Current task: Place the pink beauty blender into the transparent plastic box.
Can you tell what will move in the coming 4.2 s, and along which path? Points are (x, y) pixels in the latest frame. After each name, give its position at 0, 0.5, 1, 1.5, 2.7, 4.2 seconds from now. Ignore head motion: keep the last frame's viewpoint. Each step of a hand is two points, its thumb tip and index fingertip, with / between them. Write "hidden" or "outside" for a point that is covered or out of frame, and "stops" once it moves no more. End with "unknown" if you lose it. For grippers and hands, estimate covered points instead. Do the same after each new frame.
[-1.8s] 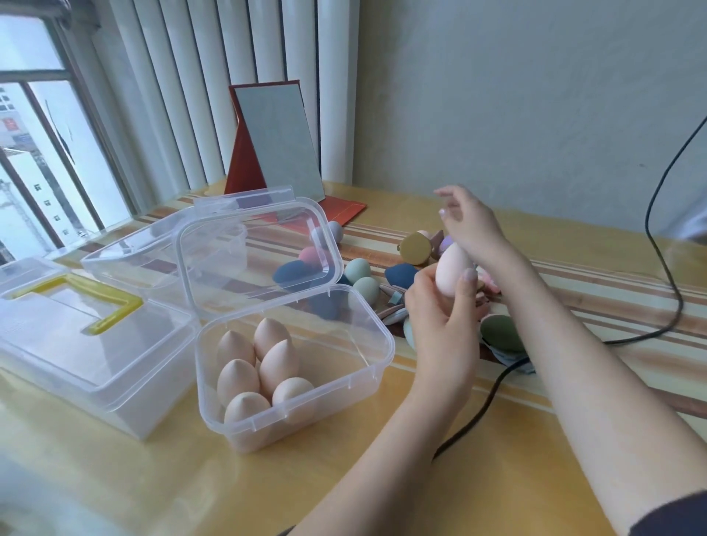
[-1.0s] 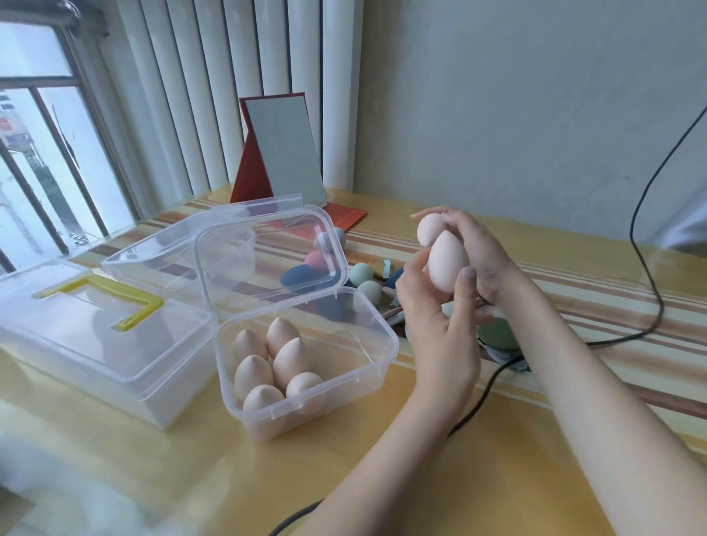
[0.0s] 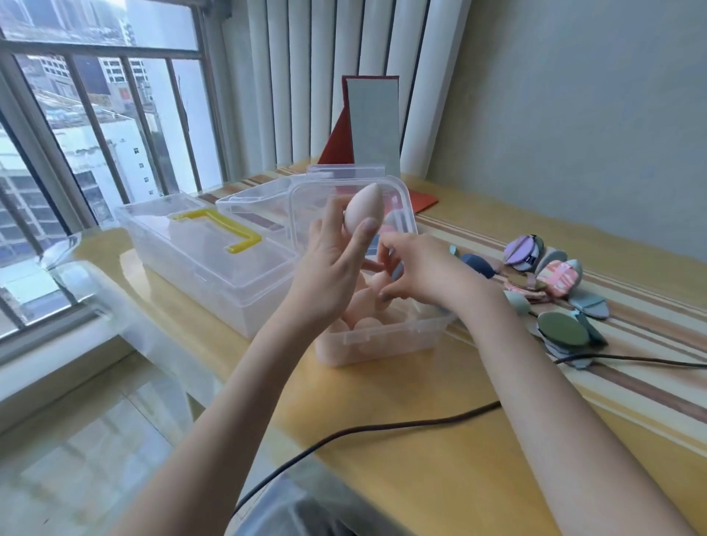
pale pink beauty blender: (365, 209) (393, 236) (412, 259) hidden hidden hidden
pale pink beauty blender: hidden hidden hidden hidden (410, 299) (400, 329)
left hand: (377, 214)/(371, 204) (396, 251)/(387, 234) (391, 277)/(381, 239) (388, 292)/(383, 234) (384, 292)/(392, 275) (380, 294)/(383, 286)
right hand: (381, 294)/(379, 266) (400, 279)/(379, 253) (409, 264)/(413, 241) (395, 306)/(388, 286) (427, 315)/(389, 291) (392, 299)/(402, 288)

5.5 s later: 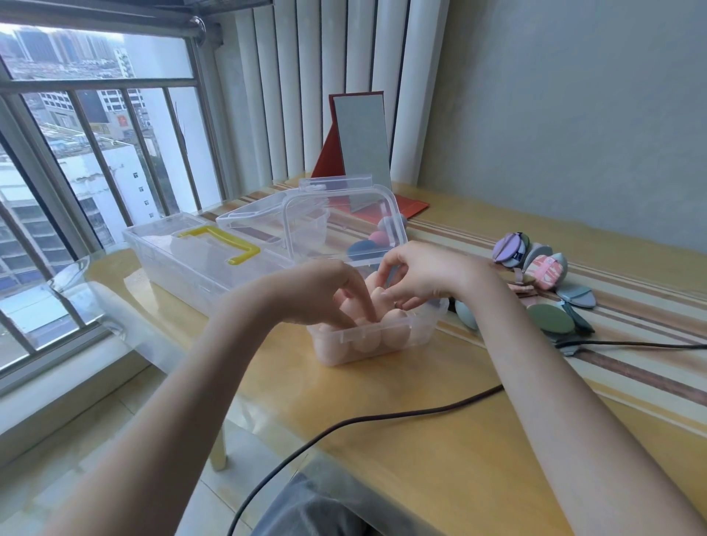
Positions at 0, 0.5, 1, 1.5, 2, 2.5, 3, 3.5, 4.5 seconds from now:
pale pink beauty blender: hidden hidden hidden hidden hidden hidden (524, 246) (510, 260) (510, 312)
purple powder puff: (507, 249) (507, 249) (507, 249) (507, 249) (507, 249) (505, 245) (482, 256) stops
pink patterned powder puff: (544, 271) (544, 271) (544, 271) (542, 267) (540, 265) (537, 276) (530, 274) stops
left hand: (358, 325)/(381, 321) (370, 316)/(390, 302) (364, 311)/(381, 306) (514, 275)/(539, 263) (487, 299)/(498, 277) (485, 300)/(492, 282) (491, 289)/(492, 279) (520, 271)/(494, 223) (523, 309)/(493, 301)
right hand: (382, 294)/(375, 286) (382, 292)/(373, 279) (397, 289)/(388, 280) (531, 254)/(510, 243) (532, 262)/(540, 256) (523, 250)/(521, 249) (530, 240)/(524, 233) (503, 238)/(500, 257) (517, 238)/(504, 243)

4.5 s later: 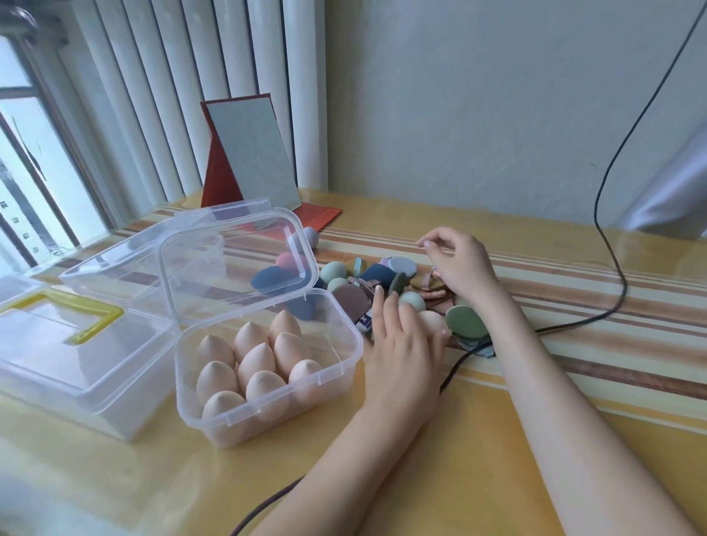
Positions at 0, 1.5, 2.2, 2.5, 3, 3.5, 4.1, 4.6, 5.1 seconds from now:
pale pink beauty blender: (430, 325) (227, 267) hidden hidden hidden hidden hidden hidden hidden
bright pink beauty blender: (288, 262) (288, 262) (326, 215) (304, 230) (235, 259) (249, 263) (260, 267) (262, 268) (265, 271)
lavender-grey beauty blender: (308, 238) (297, 242) (298, 249) (300, 254) (302, 266) (307, 320) (304, 328) stops
left hand: (441, 321)/(412, 314) (242, 246)/(226, 246) (246, 251)/(240, 243) (256, 241)/(279, 252) (249, 246)/(254, 256) (262, 248)/(265, 268) (274, 258)/(267, 258) (275, 259)/(268, 259) (292, 275)/(269, 263)
right hand: (426, 242)/(415, 249) (295, 247)/(294, 222) (323, 200)/(327, 225) (302, 200)/(294, 222) (280, 260)/(290, 252) (307, 315)/(296, 301) (318, 315)/(303, 307) (316, 307)/(302, 306) (272, 268)/(271, 255)

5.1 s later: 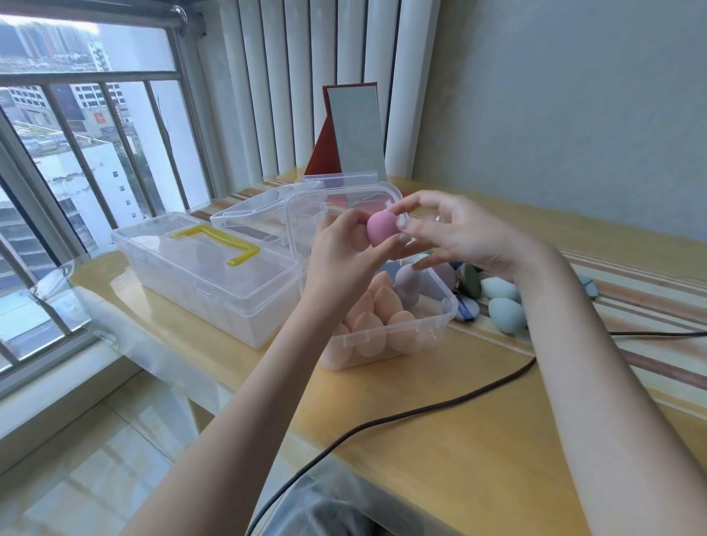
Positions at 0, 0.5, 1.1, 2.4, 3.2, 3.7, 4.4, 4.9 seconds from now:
pale pink beauty blender: hidden hidden hidden (433, 253) (428, 307) (427, 334) (428, 331) (430, 328)
bright pink beauty blender: (384, 228) (425, 248) (417, 300) stops
left hand: (404, 235)/(382, 224) (408, 283)/(397, 243) (392, 277)/(395, 240) (409, 296)/(410, 267) (413, 312)/(416, 305) (416, 306)/(414, 302) (414, 291)/(417, 282) (329, 253)/(341, 246)
right hand: (392, 225)/(388, 216) (409, 256)/(418, 237) (423, 301)/(405, 286) (432, 276)/(402, 240) (434, 318)/(423, 306) (426, 310)/(431, 304) (434, 312)/(430, 306) (415, 208)/(431, 209)

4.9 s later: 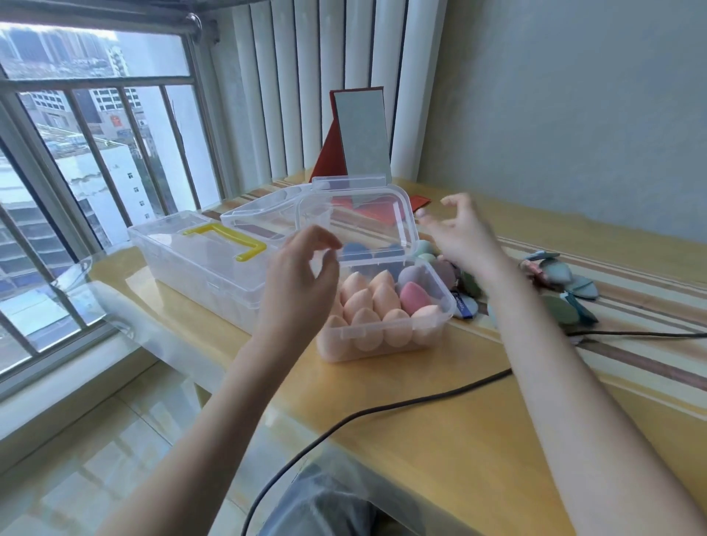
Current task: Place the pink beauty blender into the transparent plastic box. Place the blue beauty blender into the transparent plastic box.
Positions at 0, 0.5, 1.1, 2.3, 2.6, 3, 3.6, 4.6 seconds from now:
clear plastic box with hinged lid: (382, 308) (384, 307) (376, 308) (537, 242) (702, 260) (682, 279) stops
clear plastic box with hinged lid: (273, 219) (273, 219) (273, 219) (273, 219) (273, 219) (273, 219) (273, 219) (291, 213)
left hand: (331, 250)/(343, 243) (307, 257)/(292, 238) (369, 341)/(359, 279) (504, 279)/(515, 220) (664, 281)/(676, 230) (668, 309)/(657, 262) (491, 252)/(497, 225) (278, 228)/(263, 207)
right hand: (415, 208)/(431, 209) (428, 225)/(427, 262) (392, 328)/(390, 272) (564, 278)/(565, 240) outside outside (524, 222)/(509, 210) (301, 163)/(296, 161)

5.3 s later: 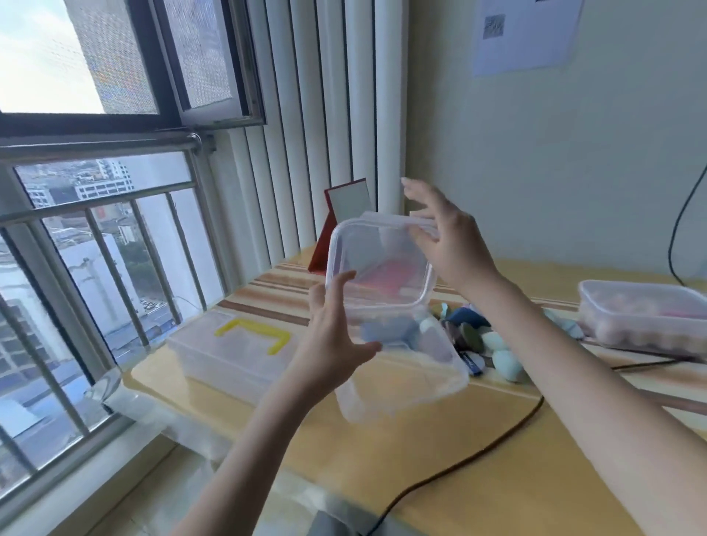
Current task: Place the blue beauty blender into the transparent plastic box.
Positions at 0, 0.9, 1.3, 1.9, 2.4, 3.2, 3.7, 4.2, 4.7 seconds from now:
clear plastic box with hinged lid: (398, 359) (414, 379) stops
pale blue-green beauty blender: (509, 365) hidden hidden (444, 304) (452, 307) (342, 331) (346, 332) (356, 331) (394, 360)
pale blue-green beauty blender: (496, 341) hidden hidden hidden hidden (356, 352) (361, 361) (366, 363) (360, 360)
pale blue-green beauty blender: (544, 319) (544, 319) (542, 318) (539, 317) (484, 334) (371, 368) (370, 379) stops
left hand: (379, 347)/(358, 272) (438, 321)/(461, 312) (456, 303)/(463, 305) (460, 292)/(448, 308) (470, 297)/(454, 311) (345, 327)/(342, 319) (344, 329)/(348, 325) (358, 335)/(362, 331) (349, 334)/(352, 324)
right hand: (403, 226)/(405, 194) (477, 331)/(489, 332) (500, 297)/(502, 328) (554, 305)/(553, 294) (540, 307)/(548, 297) (363, 373)/(363, 350) (365, 372)/(362, 369) (379, 343)/(372, 337) (395, 361)/(380, 348)

